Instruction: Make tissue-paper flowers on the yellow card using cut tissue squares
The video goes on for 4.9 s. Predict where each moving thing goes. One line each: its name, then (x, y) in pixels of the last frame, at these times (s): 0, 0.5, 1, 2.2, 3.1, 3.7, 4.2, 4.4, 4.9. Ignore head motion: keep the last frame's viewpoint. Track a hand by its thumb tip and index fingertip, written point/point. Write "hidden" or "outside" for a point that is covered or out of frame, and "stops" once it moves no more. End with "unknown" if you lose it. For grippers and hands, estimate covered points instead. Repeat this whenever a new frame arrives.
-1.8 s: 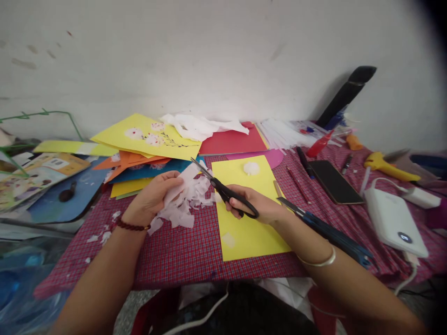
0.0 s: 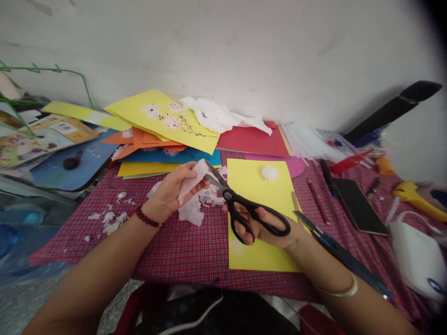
black-handled scissors: (235, 200) (235, 200) (233, 201) (235, 200) (240, 195) (233, 201) (241, 193) stops
white tissue strip: (193, 180) (195, 170) (197, 178) (202, 175) (198, 165) (204, 173) hidden hidden hidden
left hand: (199, 175)/(198, 169) (198, 170)/(189, 168) (204, 177)/(196, 175) (208, 181)/(201, 180) (201, 172)/(192, 172) (211, 178)/(202, 178) (184, 174)/(190, 159) (193, 175)/(195, 160) (197, 171)/(199, 169)
right hand: (259, 209)/(232, 215) (249, 219)/(235, 215) (241, 223)/(231, 214) (243, 219)/(233, 214) (250, 212)/(238, 211) (237, 220)/(232, 214) (262, 208)/(236, 209) (263, 211)/(235, 212) (252, 210)/(242, 209)

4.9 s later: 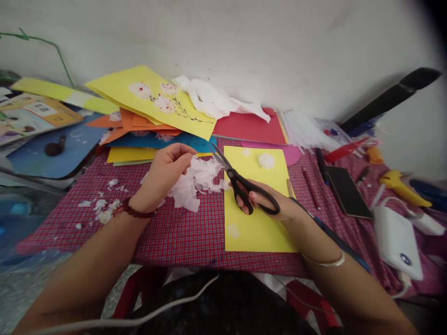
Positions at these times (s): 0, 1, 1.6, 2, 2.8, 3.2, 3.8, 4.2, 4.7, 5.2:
black-handled scissors: (238, 180) (281, 151) (287, 128) stops
wooden pencil: (291, 190) (291, 190) (291, 190) (291, 190) (291, 190) (291, 190) (304, 207) (320, 198) (340, 185) (276, 169)
blue and black long lighter: (333, 236) (333, 236) (333, 236) (333, 236) (333, 236) (312, 218) (326, 222) (335, 224) stops
left hand: (193, 157)/(195, 155) (202, 163)/(200, 160) (203, 164)/(199, 159) (191, 156)/(190, 155) (258, 248)/(262, 229) (259, 250)/(262, 231) (261, 253)/(262, 233) (261, 252)/(261, 233) (237, 257)/(241, 241) (246, 229)/(250, 230)
right hand: (249, 195)/(238, 195) (286, 160)/(282, 162) (271, 146)/(272, 139) (268, 194)/(266, 175) (271, 246)/(263, 234) (322, 231)/(317, 212) (294, 205)/(289, 190) (301, 196)/(296, 193) (313, 180)/(308, 185) (265, 181)/(265, 186)

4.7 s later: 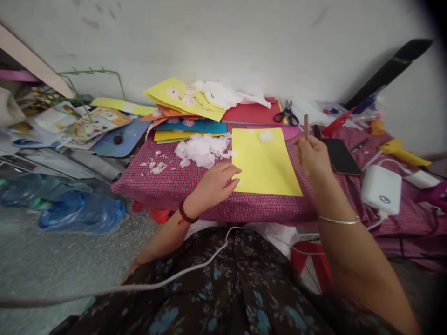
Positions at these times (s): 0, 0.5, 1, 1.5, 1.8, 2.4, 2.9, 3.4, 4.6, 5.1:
wooden pencil: (306, 130) (263, 142) (253, 163) (248, 159) (247, 157) (277, 157) stops
yellow hot glue gun: (402, 152) (402, 152) (402, 152) (402, 152) (402, 152) (402, 152) (400, 143) (392, 146) (328, 139) (311, 138)
small white tissue square: hidden (250, 132) (250, 132) (252, 132) (232, 122) hidden hidden hidden hidden hidden
left hand: (238, 180)/(241, 174) (249, 180)/(252, 182) (252, 175)/(252, 182) (251, 130)/(255, 131) (233, 120)/(234, 121) (256, 183)/(265, 178) (252, 181)/(262, 178) (252, 180)/(261, 178) (341, 146)/(338, 168) (325, 133)/(323, 148)
right hand: (298, 139)/(295, 144) (263, 147)/(263, 150) (258, 156)/(258, 159) (258, 155)/(257, 158) (258, 155)/(256, 158) (299, 155)/(297, 143) (409, 146)/(420, 141) (391, 153)/(408, 146) (332, 144)/(332, 134) (313, 149)/(311, 145)

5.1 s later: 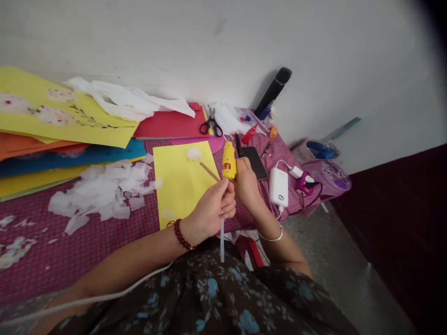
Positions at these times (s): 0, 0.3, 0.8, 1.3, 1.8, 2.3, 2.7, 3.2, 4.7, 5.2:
yellow hot glue gun: (229, 162) (227, 161) (207, 167) (197, 168) (194, 172) (192, 171) (193, 168) (192, 167) (184, 172) (184, 171)
left hand: (232, 173)/(232, 188) (237, 196)/(243, 210) (179, 206)/(186, 195) (181, 215)/(187, 201) (179, 216)/(186, 201) (178, 213)/(185, 201) (178, 213)/(185, 202) (177, 214)/(185, 202) (208, 196)/(209, 196) (207, 194)/(207, 195)
right hand: (231, 173)/(229, 170) (222, 173)/(221, 171) (202, 178)/(205, 175) (190, 176)/(192, 175) (187, 178)/(190, 178) (186, 177)/(189, 175) (184, 175)/(189, 174) (185, 174)/(191, 175) (187, 175)/(187, 181) unknown

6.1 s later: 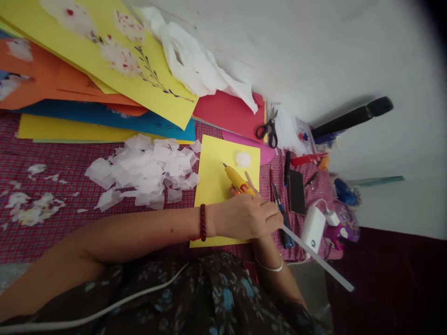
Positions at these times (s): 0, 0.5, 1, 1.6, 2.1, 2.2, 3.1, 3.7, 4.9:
yellow hot glue gun: (238, 181) (237, 182) (235, 180) (233, 178) (238, 186) (236, 184) (387, 204) (356, 184) (331, 190)
left hand: (272, 219)/(267, 219) (270, 221)/(268, 220) (265, 217)/(262, 215) (266, 209)/(260, 210) (276, 249)/(298, 248) (269, 257)/(282, 253) (247, 220)/(252, 220) (248, 215)/(251, 218) (206, 250)/(206, 246)
right hand: (260, 203)/(248, 200) (256, 204)/(246, 203) (251, 200)/(243, 196) (249, 197)/(236, 193) (257, 214)/(247, 209) (257, 219)/(249, 218) (367, 215)/(359, 205) (346, 189)/(353, 188) (256, 195)/(253, 184)

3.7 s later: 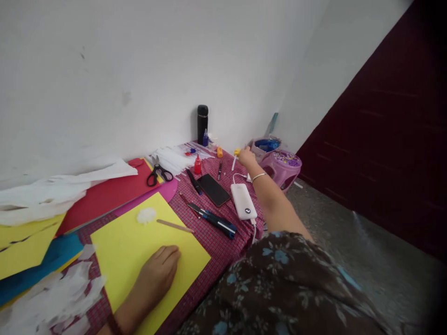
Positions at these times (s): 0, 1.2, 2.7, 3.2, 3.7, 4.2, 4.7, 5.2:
wooden pencil: (175, 226) (173, 224) (151, 232) stops
yellow hot glue gun: (237, 153) (235, 166) stops
left hand: (173, 258)/(182, 256) outside (86, 274)/(97, 267) (97, 224)/(91, 237) (96, 228)/(93, 226) (98, 244)/(91, 257) (99, 246)/(93, 258) (92, 245)/(86, 230)
right hand: (237, 160)/(240, 155) (180, 230)/(175, 223) (139, 239)/(148, 237) (137, 246)/(145, 242) (137, 242)/(146, 239) stops

